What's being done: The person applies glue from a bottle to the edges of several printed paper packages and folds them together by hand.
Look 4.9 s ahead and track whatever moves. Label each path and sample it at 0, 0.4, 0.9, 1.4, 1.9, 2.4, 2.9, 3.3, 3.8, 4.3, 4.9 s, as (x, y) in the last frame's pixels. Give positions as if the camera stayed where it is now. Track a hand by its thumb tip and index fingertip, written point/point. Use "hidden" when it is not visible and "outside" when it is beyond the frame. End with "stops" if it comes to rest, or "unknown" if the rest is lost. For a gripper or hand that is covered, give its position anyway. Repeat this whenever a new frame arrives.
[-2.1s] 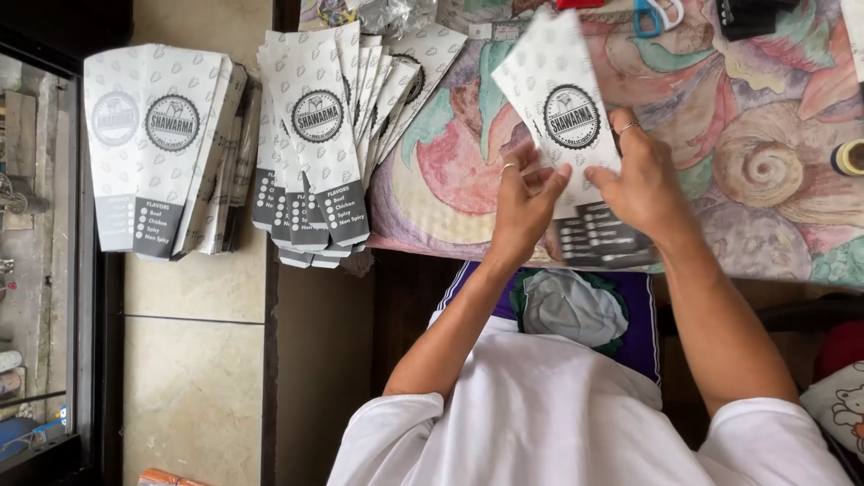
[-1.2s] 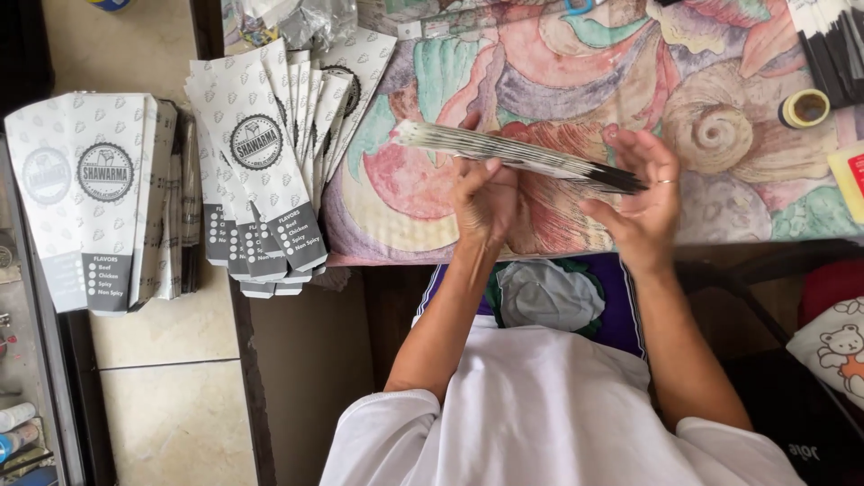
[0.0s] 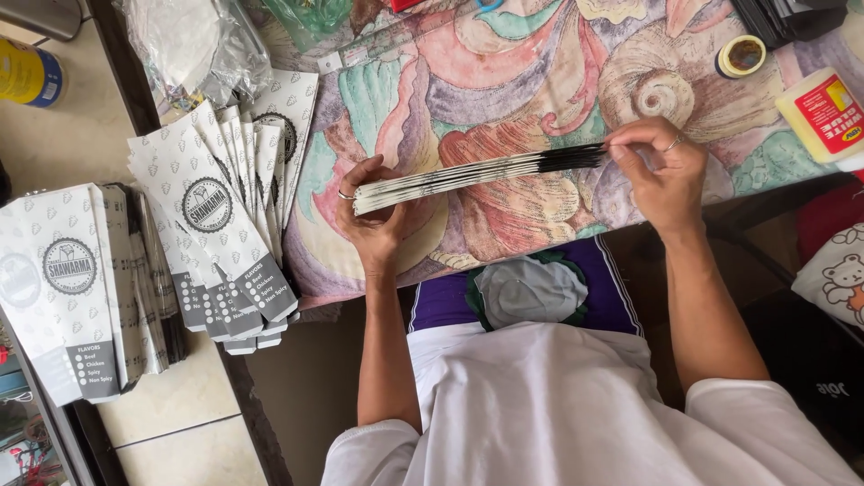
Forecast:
stack of shawarma paper packages: (482, 174) (482, 173) (481, 170) (483, 172) (482, 168) (478, 168) (483, 169) (486, 175) (489, 203) (441, 358) (627, 393)
left hand: (412, 191)/(376, 159) (406, 194)/(377, 163) (406, 191)/(383, 171) (407, 192)/(380, 163) (407, 191)/(381, 161) (406, 190)/(379, 163) (420, 197)/(373, 155) (418, 196)/(382, 157) (403, 220)/(359, 170) (651, 375)/(622, 397) (575, 382)/(580, 388)
right hand: (611, 143)/(610, 144) (606, 151)/(610, 149) (599, 153)/(621, 129) (615, 144)/(619, 141) (599, 153)/(605, 151) (612, 143)/(606, 120) (575, 172)/(598, 106) (577, 179)/(598, 110) (611, 182)/(643, 139) (671, 367)/(713, 358) (665, 391)/(662, 376)

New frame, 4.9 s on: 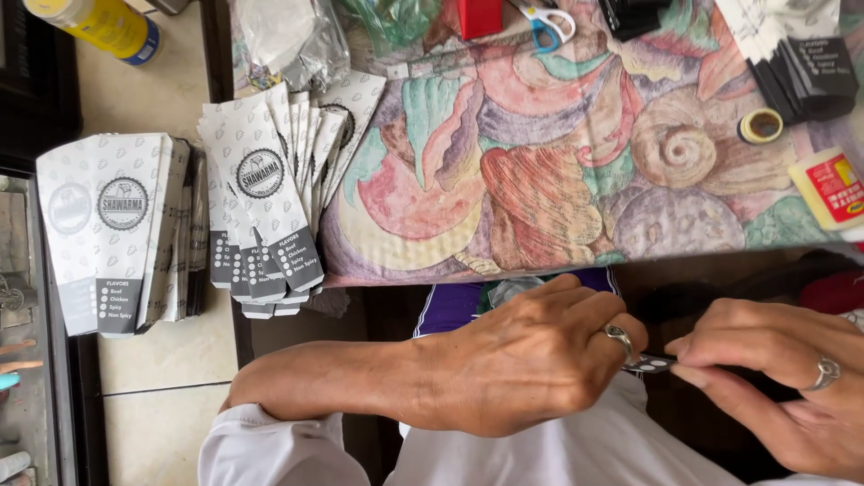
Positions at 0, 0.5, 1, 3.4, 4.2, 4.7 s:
stack of shawarma paper packages: (645, 362) (628, 336) hidden (617, 25) hidden hidden
shawarma paper package: (267, 193) (267, 193) (267, 193) (387, 179) (543, 153) (549, 162)
shawarma paper package: hidden hidden hidden (337, 135) (426, 157) (426, 157)
shawarma paper package: hidden hidden hidden (319, 179) (402, 184) (402, 184)
shawarma paper package: hidden hidden hidden (281, 200) (347, 192) (347, 192)
left hand: (601, 345)/(604, 351) (655, 383)/(667, 317) (637, 309)/(628, 299) (420, 210)/(375, 169) (512, 233)/(518, 221) (558, 266)/(554, 259)
right hand: (678, 370)/(678, 351) (670, 344)/(660, 323) (625, 306)/(643, 295) (589, 67)/(615, 44) (574, 233)/(578, 229) (565, 256)/(570, 253)

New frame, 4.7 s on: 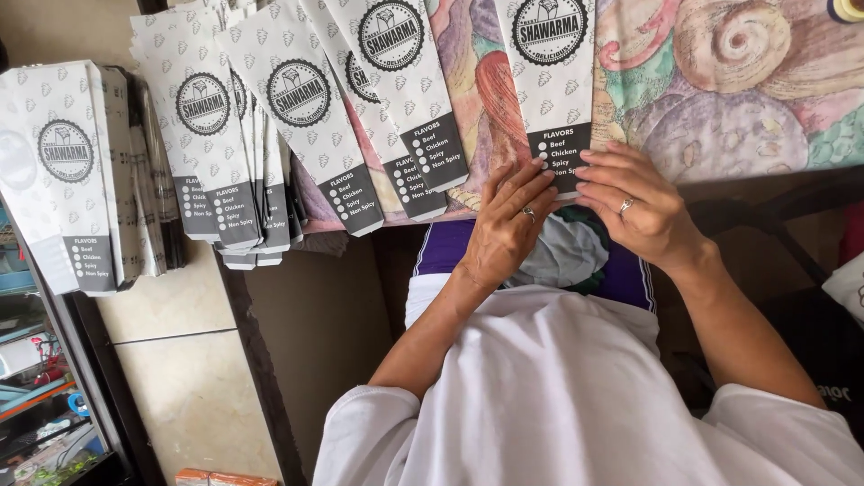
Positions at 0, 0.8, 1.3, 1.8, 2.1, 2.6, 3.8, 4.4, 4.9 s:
shawarma paper package: (552, 68) (553, 69) (623, 47) (746, 39) (745, 46) (745, 46) (754, 31) (787, 41) (776, 37)
shawarma paper package: (401, 68) (401, 68) (407, 69) (581, 51) (582, 55) (594, 62) (636, 46) (694, 44) (686, 51)
left hand: (562, 201)/(557, 193) (537, 192)/(554, 179) (464, 192)/(487, 129) (600, 170)/(620, 139) (594, 193)/(593, 175) (590, 196)/(590, 186) (600, 177)/(629, 141) (652, 172)/(683, 134) (415, 194)/(431, 132)
right hand: (569, 190)/(575, 187) (587, 179)/(581, 178) (621, 170)/(621, 151) (725, 138)/(727, 122) (603, 189)/(610, 168) (602, 187)/(608, 180) (738, 137)/(744, 119) (765, 145)/(771, 125) (781, 144)/(789, 123)

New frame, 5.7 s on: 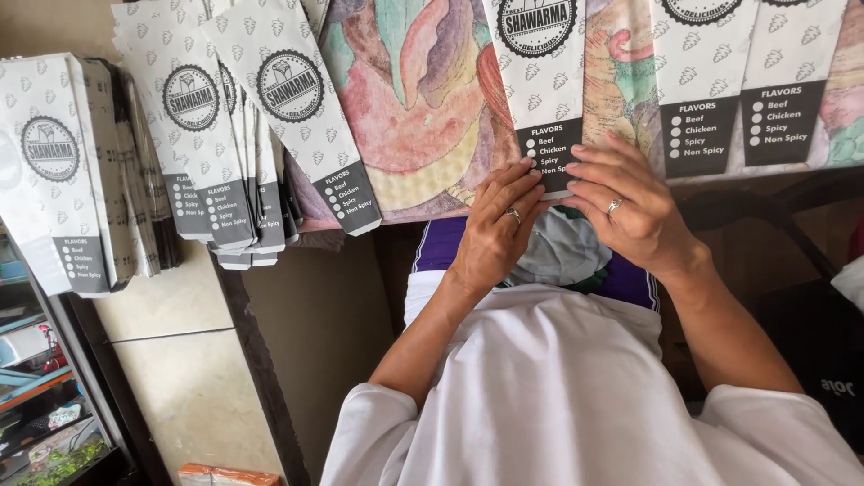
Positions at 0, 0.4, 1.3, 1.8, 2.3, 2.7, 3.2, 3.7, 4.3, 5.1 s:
shawarma paper package: (790, 40) (790, 40) (805, 44) (814, 43) (786, 38) (753, 63) stops
shawarma paper package: (701, 43) (701, 43) (705, 48) (718, 50) (707, 43) (693, 58) stops
shawarma paper package: (543, 61) (544, 63) (587, 55) (635, 47) (621, 62) stops
shawarma paper package: (304, 117) (304, 117) (304, 117) (304, 117) (298, 115) (519, 64) (537, 68) (538, 71) (535, 72) (546, 66)
left hand: (550, 200)/(546, 190) (548, 190)/(542, 189) (569, 182)/(585, 150) (602, 175)/(622, 144) (341, 209)/(340, 147) (513, 155)/(528, 112) (547, 180)/(543, 167) (546, 198)/(546, 190) (546, 183)/(544, 179) (524, 186)/(559, 161)
right hand: (557, 195)/(565, 185) (561, 184)/(571, 188) (697, 157)/(704, 139) (694, 159)/(707, 139) (703, 157)/(710, 140) (649, 152)/(654, 139) (577, 188)/(583, 184) (567, 189)/(569, 189) (569, 172)/(570, 177) (610, 171)/(620, 155)

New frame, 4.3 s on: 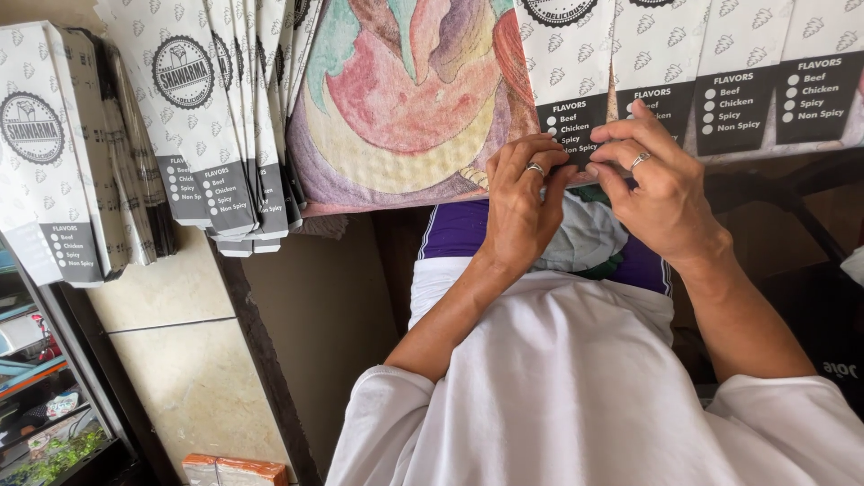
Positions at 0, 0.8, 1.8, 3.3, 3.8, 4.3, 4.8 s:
shawarma paper package: (566, 40) (580, 38) (586, 68) stops
shawarma paper package: (194, 108) (194, 108) (396, 59) (495, 63) (485, 67) (500, 81) (500, 81)
left hand: (567, 164)/(566, 159) (542, 167)/(581, 140) (447, 133)/(406, 88) (521, 191)/(515, 180) (512, 172)/(512, 171) (438, 177)/(455, 154) (247, 178)/(236, 149)
right hand: (593, 152)/(595, 157) (634, 151)/(645, 134) (578, 165)/(575, 148) (532, 186)/(536, 175) (534, 165)/(539, 170) (534, 166)/(532, 171) (532, 170)/(529, 168)

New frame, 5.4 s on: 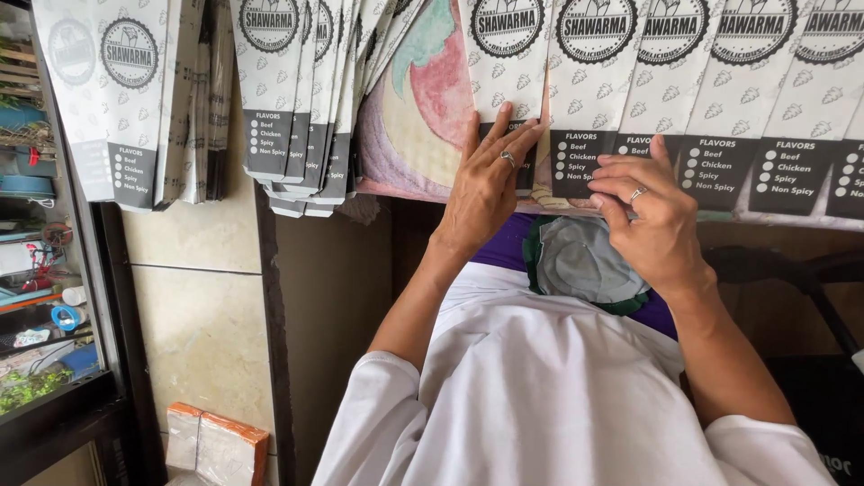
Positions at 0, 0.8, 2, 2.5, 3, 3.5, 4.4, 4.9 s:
shawarma paper package: (508, 61) (524, 70) (517, 74) stops
shawarma paper package: (270, 61) (270, 61) (270, 61) (263, 65) (301, 70) (468, 65) (462, 77) (459, 80)
left hand: (520, 155)/(539, 128) (520, 199)/(517, 179) (512, 185)/(505, 178) (325, 131)/(293, 110) (305, 133)/(301, 113) (492, 159)/(480, 121) (457, 199)/(454, 180) (451, 190)/(449, 182)
right hand: (594, 189)/(593, 190) (530, 198)/(538, 186) (531, 182)/(533, 186) (529, 185)/(527, 189) (525, 185)/(528, 189) (528, 189)/(531, 189) (456, 196)/(462, 182) (458, 187)/(468, 187)

